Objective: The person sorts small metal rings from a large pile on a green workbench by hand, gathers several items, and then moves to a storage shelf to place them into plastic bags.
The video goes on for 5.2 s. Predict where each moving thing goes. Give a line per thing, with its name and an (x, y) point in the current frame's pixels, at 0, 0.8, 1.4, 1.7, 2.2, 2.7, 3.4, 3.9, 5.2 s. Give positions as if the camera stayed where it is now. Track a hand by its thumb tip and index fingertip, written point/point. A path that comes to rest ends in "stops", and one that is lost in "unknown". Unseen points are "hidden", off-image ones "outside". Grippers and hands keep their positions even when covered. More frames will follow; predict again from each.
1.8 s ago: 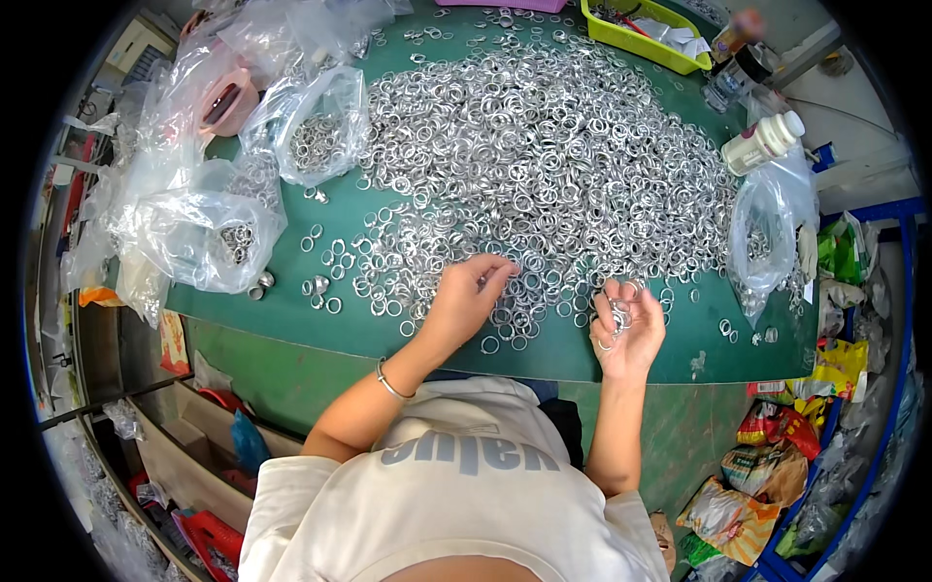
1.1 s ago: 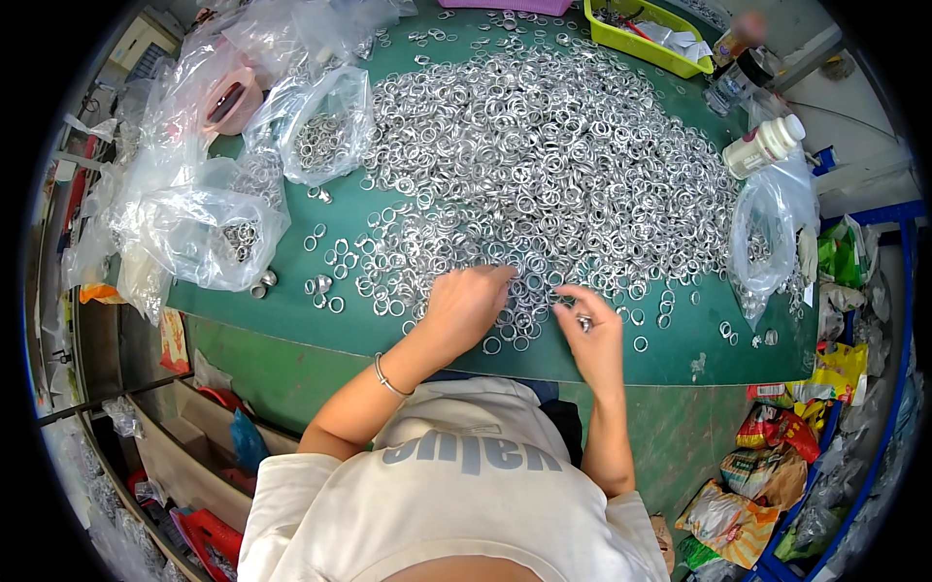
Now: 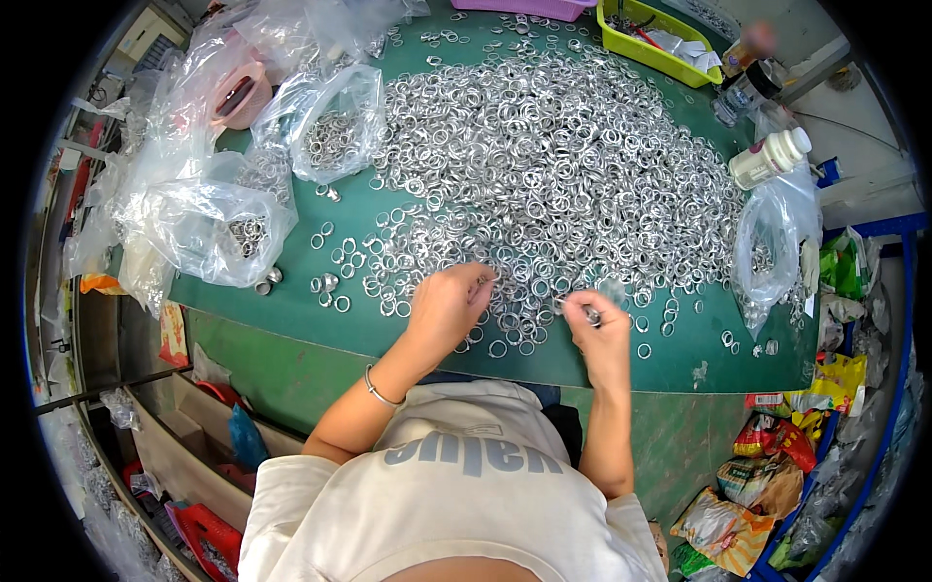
handful of silver rings: (591, 313) (572, 343) (503, 362) (452, 350) (446, 339) (475, 318) (239, 234) hidden hidden
left hand: (487, 287)/(489, 276) (527, 322)/(545, 329) (513, 328)/(529, 331) (455, 315)/(470, 333) (439, 305)/(470, 299) (473, 285)/(496, 284) (208, 231)/(215, 212) (400, 297)/(399, 280) (399, 274)/(408, 262)
right hand: (566, 308)/(565, 311) (579, 310)/(561, 321) (539, 341)/(533, 335) (507, 287)/(508, 270) (516, 325)/(517, 303) (505, 303)/(509, 268) (510, 315)/(505, 301) (467, 310)/(459, 285) (522, 248)/(521, 232)

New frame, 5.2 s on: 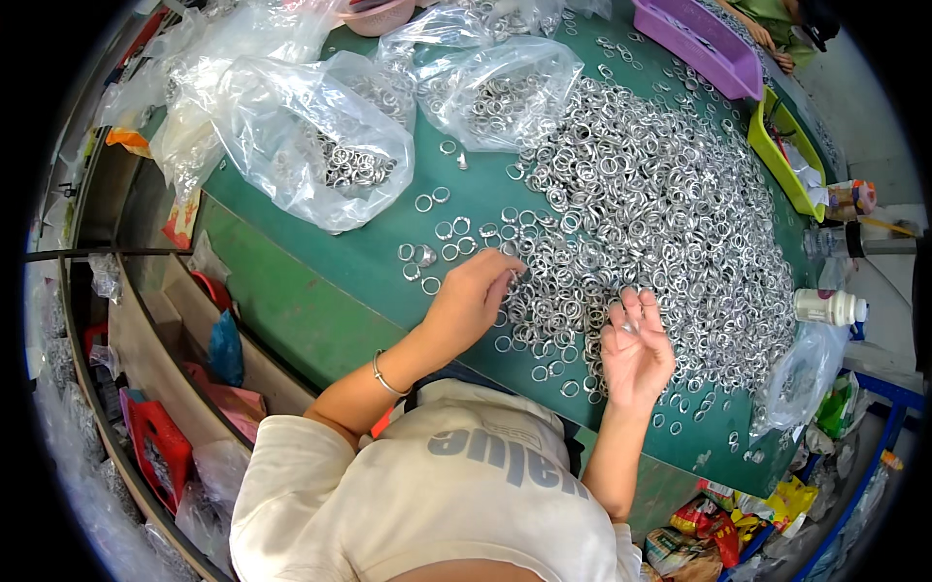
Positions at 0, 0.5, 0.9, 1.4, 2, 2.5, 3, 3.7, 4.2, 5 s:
handful of silver rings: (629, 326) (639, 339) (647, 349) hidden hidden hidden hidden hidden (627, 332) hidden
small bunch of silver rings: hidden hidden hidden hidden hidden hidden hidden (519, 293) (505, 309) hidden
left hand: (505, 278)/(521, 272) (536, 274)/(537, 258) (534, 262)/(535, 254) (532, 270)/(538, 259) (550, 268)/(553, 251) (545, 287)/(543, 272) (524, 288)/(518, 280) (548, 290)/(544, 286) (527, 287)/(514, 299) (517, 284)/(519, 278)
right hand: (643, 315)/(647, 299) (601, 308)/(605, 304) (677, 321)/(666, 336) (603, 303)/(612, 305) (627, 307)/(625, 301) (596, 314)/(604, 314) (616, 323)/(618, 322) (596, 301)/(601, 301) (638, 305)/(633, 302) (610, 308)/(611, 304)

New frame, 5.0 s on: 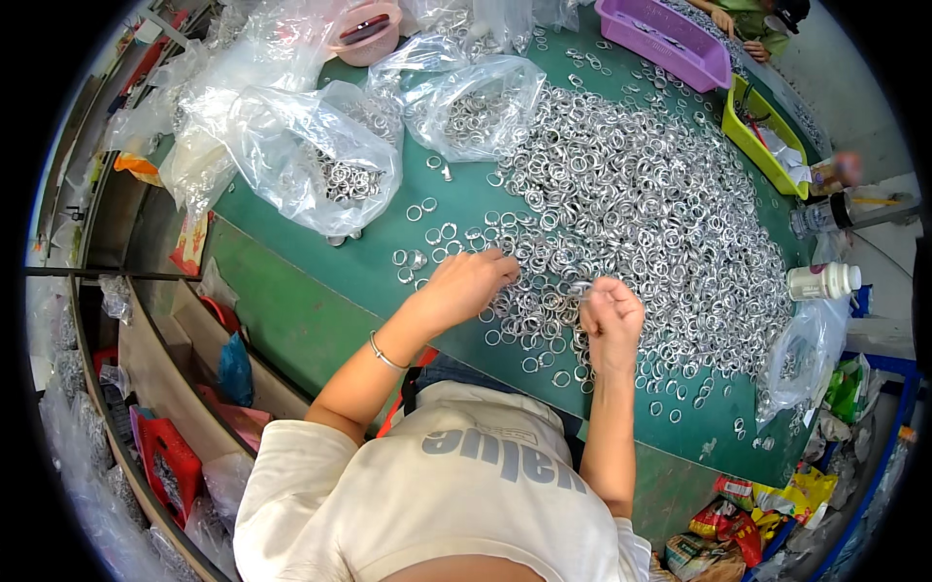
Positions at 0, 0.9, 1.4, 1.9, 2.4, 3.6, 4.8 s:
handful of silver rings: hidden hidden hidden hidden (563, 317) (580, 312) (606, 320)
small bunch of silver rings: hidden (451, 306) (460, 293) hidden hidden (463, 285) (470, 281)
left hand: (504, 281)/(505, 277) (466, 275)/(470, 281) (489, 290)/(494, 288) (495, 276)/(505, 263) (508, 294)/(511, 288) (496, 286)/(483, 294) (480, 275)/(486, 278)
right hand: (590, 294)/(591, 291) (543, 302)/(548, 292) (560, 302)/(569, 308) (559, 296)/(566, 319) (539, 306)/(545, 310) (581, 291)/(589, 307) (619, 289)/(605, 296)

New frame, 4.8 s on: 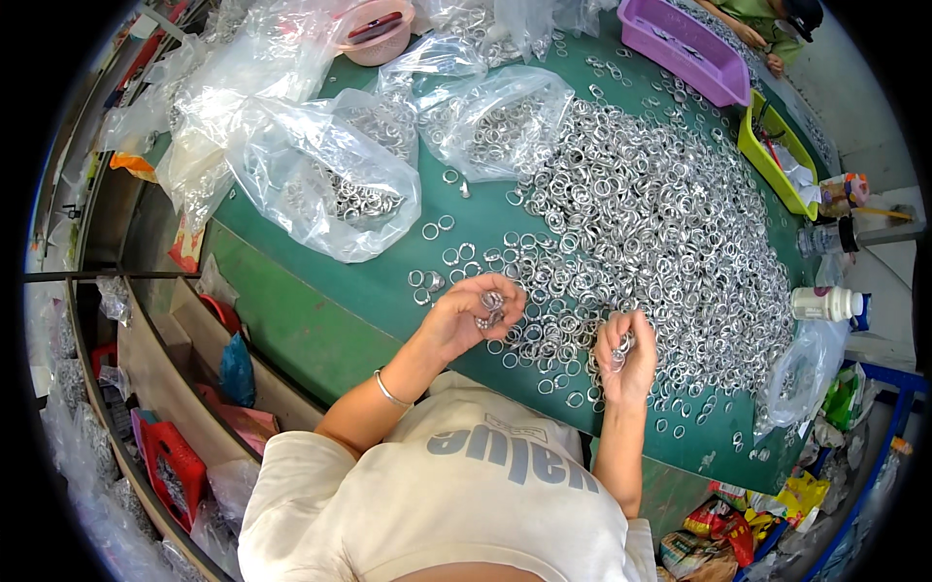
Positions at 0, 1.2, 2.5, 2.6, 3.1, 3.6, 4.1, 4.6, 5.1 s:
handful of silver rings: (622, 348) (638, 365) (622, 307) (643, 309) (641, 314) (639, 320) (613, 332) (568, 304) (582, 284)
small bunch of silver rings: (491, 308) (497, 324) (525, 261) (527, 257) (509, 295) (502, 309) hidden hidden hidden
left hand: (501, 303)/(507, 305) (512, 295)/(522, 319) (555, 259)/(551, 252) (555, 264)/(554, 263) (525, 269)/(535, 275) (530, 315)/(528, 316) (522, 317)/(532, 313) (511, 262)/(516, 248) (524, 262)/(526, 253)
right hand: (636, 318)/(623, 324) (640, 344)/(631, 334) (605, 292)/(604, 287) (622, 293)/(617, 294) (588, 296)/(597, 285) (662, 298)/(655, 319) (618, 303)/(601, 291) (551, 297)/(555, 299) (558, 272)/(560, 270)

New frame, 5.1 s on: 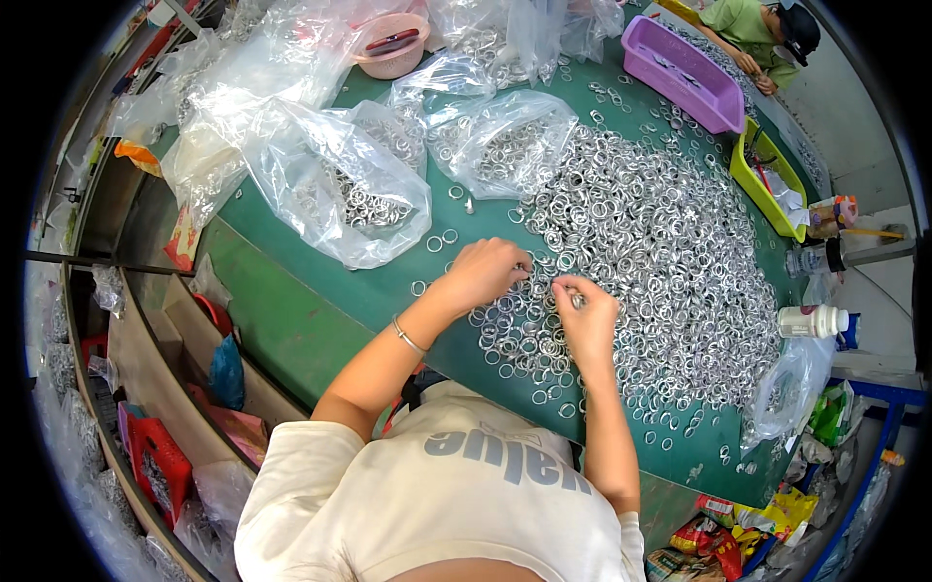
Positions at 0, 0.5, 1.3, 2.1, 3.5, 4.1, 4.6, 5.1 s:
handful of silver rings: (577, 300) (592, 301) (612, 332) (596, 344) hidden hidden hidden hidden
small bunch of silver rings: hidden hidden hidden (542, 369) (361, 198) hidden hidden hidden
left hand: (521, 277)/(524, 269) (518, 271)/(518, 264) (540, 298)/(535, 285) (553, 339)/(564, 351) (324, 192)/(333, 172) (474, 329)/(481, 307) (496, 327)/(498, 306) (489, 320)/(494, 306)
right hand: (554, 287)/(556, 286) (569, 294)/(568, 289) (609, 303)/(606, 295) (614, 319)/(596, 301) (577, 327)/(567, 324) (524, 316)/(528, 305) (531, 310)/(536, 303) (532, 329)/(538, 314)

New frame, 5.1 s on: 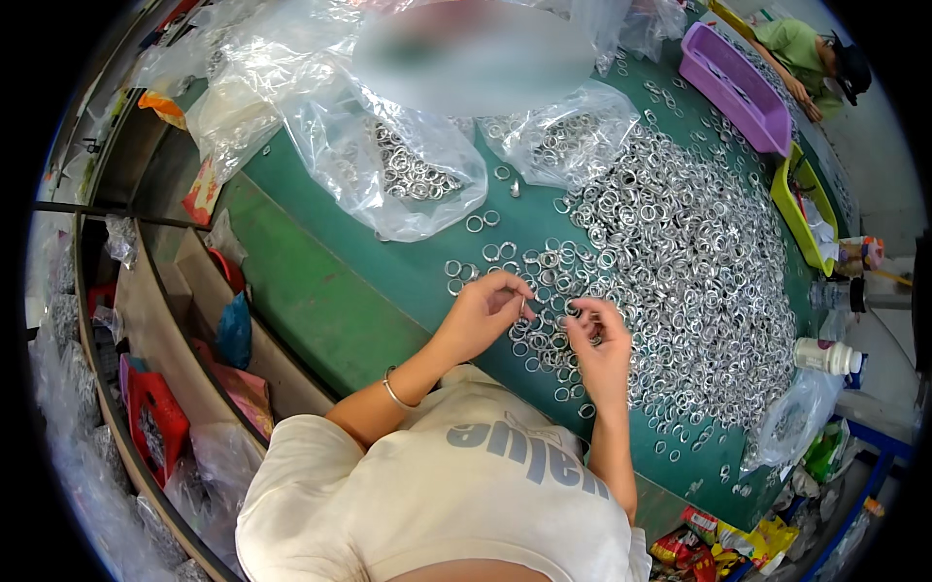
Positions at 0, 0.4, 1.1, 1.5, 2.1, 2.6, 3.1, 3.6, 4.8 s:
handful of silver rings: hidden hidden (587, 320) (597, 322) (613, 324) (625, 326) (625, 319) (624, 310) hidden
left hand: (523, 309)/(530, 296) (515, 316)/(523, 301) (531, 302)/(525, 299) (537, 303)/(536, 298) (526, 268)/(527, 290) (537, 294)/(550, 292) (535, 294)/(545, 292) (547, 275)/(543, 256) (543, 264)/(542, 254)
right hand: (566, 325)/(573, 310) (578, 319)/(582, 324) (564, 314)/(568, 317) (602, 300)/(603, 316) (565, 309)/(582, 314) (608, 314)/(609, 321) (583, 296)/(594, 291) (640, 288)/(630, 290) (575, 274)/(574, 268)

